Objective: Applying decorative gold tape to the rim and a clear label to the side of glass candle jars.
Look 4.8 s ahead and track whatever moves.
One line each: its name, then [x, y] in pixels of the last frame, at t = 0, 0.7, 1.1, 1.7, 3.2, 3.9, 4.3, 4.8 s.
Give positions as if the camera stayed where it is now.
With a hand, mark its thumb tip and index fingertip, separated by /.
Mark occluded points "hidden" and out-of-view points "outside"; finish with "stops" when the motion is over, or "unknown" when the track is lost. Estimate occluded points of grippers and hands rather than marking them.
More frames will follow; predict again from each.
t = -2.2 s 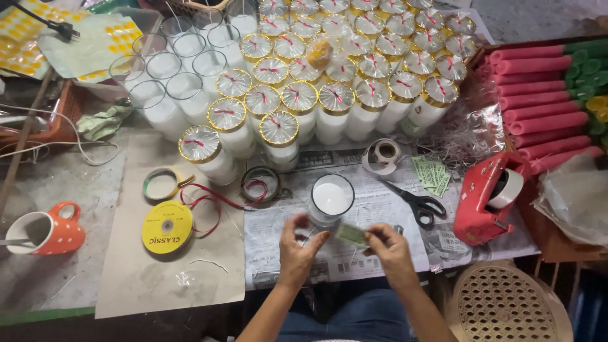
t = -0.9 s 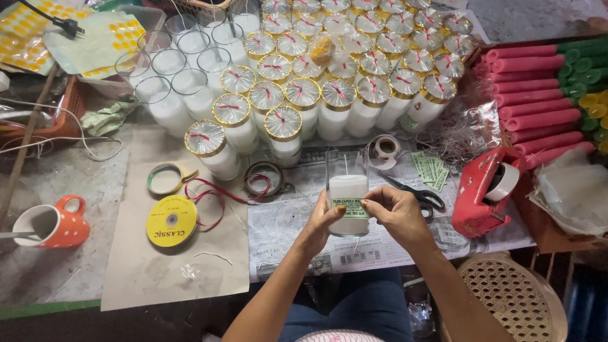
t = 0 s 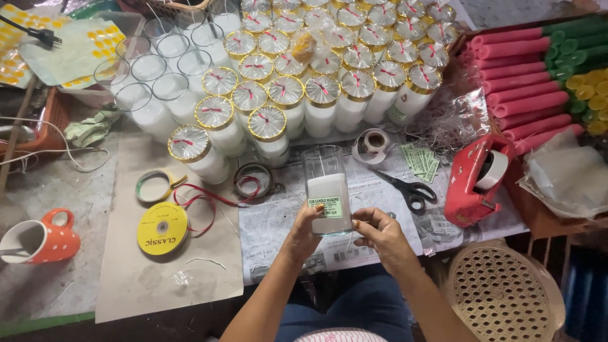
glass jar with white candle: [328, 192] [328, 191] [332, 197] [330, 199] [339, 200] [339, 202] [341, 209] [329, 204]
green printed label: [325, 207] [327, 209] [337, 215] [337, 217] [345, 219] [346, 219] [336, 224] [326, 219]
left hand: [323, 205]/[328, 192] [324, 207]/[327, 191] [338, 214]/[329, 193] [340, 219]/[325, 191] [344, 220]/[334, 193] [349, 219]/[335, 192] [329, 222]/[340, 202] [321, 222]/[329, 207]
right hand: [354, 224]/[354, 216] [360, 219]/[357, 213] [369, 221]/[368, 218] [421, 209]/[421, 208] [473, 220]/[473, 221] [362, 215]/[374, 219] [363, 223]/[377, 211] [511, 209]/[510, 210]

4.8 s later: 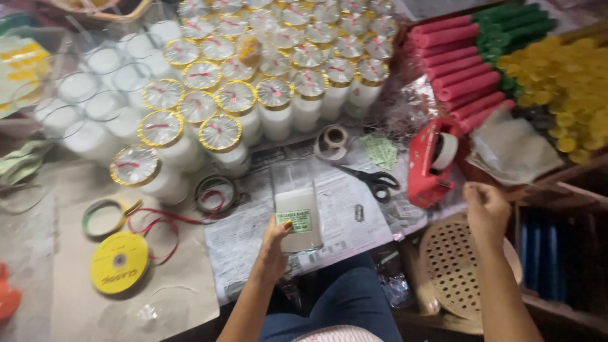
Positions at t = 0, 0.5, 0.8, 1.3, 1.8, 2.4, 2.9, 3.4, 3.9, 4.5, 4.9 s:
glass jar with white candle: [296, 207] [304, 210] [305, 206] [323, 211] [326, 218] [330, 227] [309, 196] [304, 187] stops
green printed label: [295, 222] [302, 225] [304, 221] [323, 226] [329, 233] hidden hidden hidden hidden hidden hidden
left hand: [289, 227]/[297, 210] [301, 228]/[300, 204] [303, 224]/[302, 198] [315, 227]/[318, 201] [321, 233]/[327, 206] [331, 251]/[314, 208] [311, 226]/[294, 179] [288, 220]/[275, 195] [283, 177]/[287, 171] [314, 146]/[313, 147] [315, 149]/[314, 147]
right hand: [465, 186]/[465, 186] [450, 177]/[449, 179] [440, 198]/[443, 199] [348, 222]/[337, 218] [325, 223]/[318, 223] [315, 222]/[313, 207] [300, 223]/[315, 190] [346, 168]/[342, 162] [330, 157]/[328, 155] [319, 167]/[316, 160] [320, 141]/[318, 137]

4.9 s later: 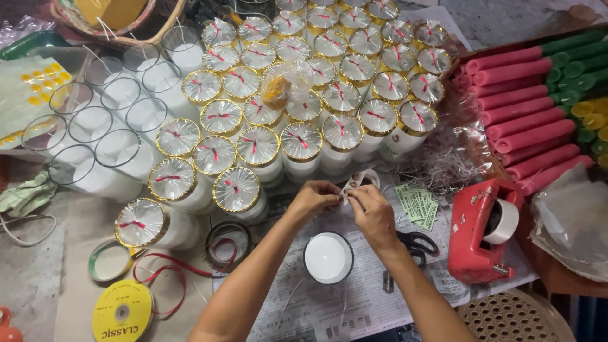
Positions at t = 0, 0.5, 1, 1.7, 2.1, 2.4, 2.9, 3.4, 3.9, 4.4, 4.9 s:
glass jar with white candle: [328, 258] [328, 258] [328, 258] [328, 258] [329, 257] [332, 276] [332, 298] [332, 301] [327, 272] stops
green printed label: hidden hidden hidden hidden hidden [331, 295] [335, 320] [334, 324] hidden hidden hidden
small round sticker: hidden [351, 186] [349, 215] [341, 291] [410, 284] [369, 282] [339, 289] hidden hidden hidden hidden
roll of gold tape: [228, 244] [228, 244] [228, 244] [228, 244] [228, 244] [228, 244] [228, 244] [228, 244] [228, 244] [240, 249] [270, 326]
thin red ribbon: [169, 269] [169, 269] [169, 269] [169, 269] [169, 269] [169, 269] [169, 269] [169, 269] [169, 269] [169, 269] [167, 322]
left hand: [342, 199]/[340, 194] [342, 199]/[343, 195] [335, 203]/[343, 192] [323, 301]/[333, 273] [330, 294]/[323, 229] [329, 262]/[335, 234] [320, 267]/[337, 255] [328, 283]/[335, 250] [307, 279]/[297, 245] [249, 267]/[246, 263] [258, 332]/[267, 322]
right hand: [350, 197]/[347, 193] [358, 196]/[356, 195] [380, 202]/[374, 198] [354, 298]/[353, 293] [416, 302]/[418, 298] [380, 295]/[373, 288] [345, 290]/[344, 291] [337, 295]/[356, 264] [315, 292]/[347, 241] [316, 291]/[347, 240] [339, 326]/[331, 315]

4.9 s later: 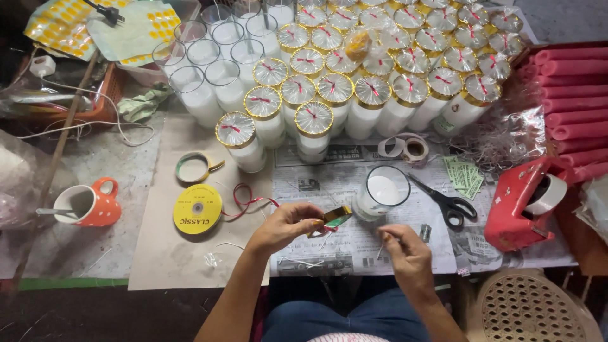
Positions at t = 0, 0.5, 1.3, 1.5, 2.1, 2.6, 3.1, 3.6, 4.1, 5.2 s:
roll of gold tape: [331, 220] [338, 214] [369, 230] [357, 234] [360, 243] [372, 238] [359, 226] [353, 231] [365, 232] [329, 185]
thin red ribbon: [249, 201] [251, 202] [226, 173] [234, 188] stops
left hand: [320, 223]/[327, 220] [304, 215]/[308, 195] [264, 202]/[256, 176] [342, 250]/[346, 222] [363, 250]/[365, 242] [374, 257]/[370, 242] [385, 257]/[361, 247] [382, 252]/[361, 247] [381, 256]/[359, 258] [354, 205]/[329, 211]
right hand: [385, 237]/[379, 228] [362, 221]/[357, 210] [395, 242]/[390, 226] [386, 243]/[377, 230] [391, 245]/[378, 240] [405, 228]/[391, 226] [391, 238]/[385, 223] [387, 236]/[384, 232] [396, 227]/[396, 229] [418, 215]/[418, 216]

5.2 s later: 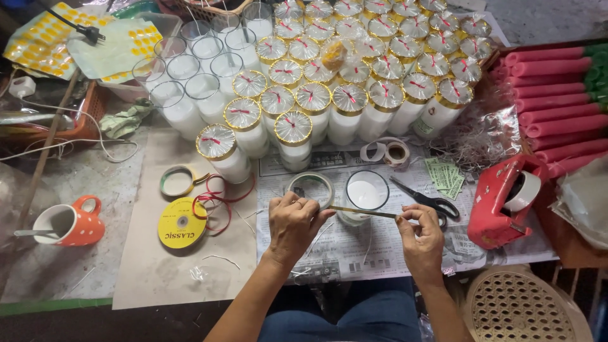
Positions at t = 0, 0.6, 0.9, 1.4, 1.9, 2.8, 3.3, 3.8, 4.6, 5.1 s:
roll of gold tape: [310, 192] [312, 189] [312, 190] [312, 189] [317, 175] [322, 185] [325, 163] [318, 190] [313, 180] [330, 167]
left hand: [336, 211]/[312, 218] [335, 209]/[315, 215] [335, 211]/[316, 216] [335, 210]/[315, 214] [340, 196]/[321, 199] [347, 201]/[330, 208] [340, 186]/[330, 182] [343, 207]/[330, 207] [334, 204]/[317, 205] [345, 192]/[333, 187]
right hand: [400, 217]/[400, 219] [395, 203]/[398, 204] [393, 196]/[396, 192] [356, 220]/[391, 184] [345, 217]/[381, 178] [341, 208]/[388, 185] [353, 226]/[383, 182] [370, 226]/[362, 180] [345, 213]/[387, 186] [356, 222]/[376, 177]

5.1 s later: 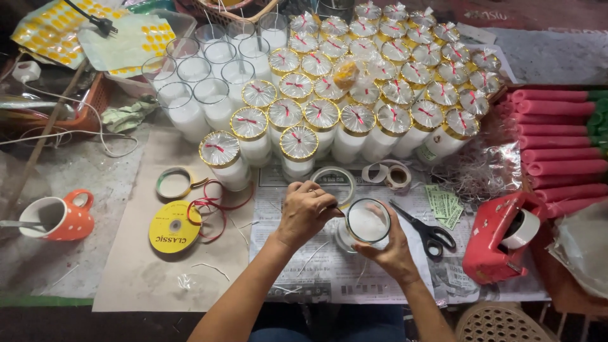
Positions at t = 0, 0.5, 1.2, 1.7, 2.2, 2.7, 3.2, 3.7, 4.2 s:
roll of gold tape: [332, 187] [315, 209] [306, 183] [334, 189] [316, 210] [316, 208] [317, 208] [320, 208] [321, 174]
left hand: [345, 215]/[333, 208] [342, 232]/[328, 233] [318, 209]/[306, 208] [347, 213]/[337, 206] [342, 228]/[329, 229] [341, 228]/[328, 229] [343, 229]/[329, 230] [345, 231]/[326, 231] [338, 200]/[325, 195]
right hand: [354, 246]/[377, 202] [359, 252]/[376, 199] [340, 240]/[382, 211] [357, 250]/[374, 203] [368, 251]/[367, 197] [373, 237]/[374, 201] [357, 253]/[380, 205] [340, 231]/[386, 209] [353, 247]/[378, 203]

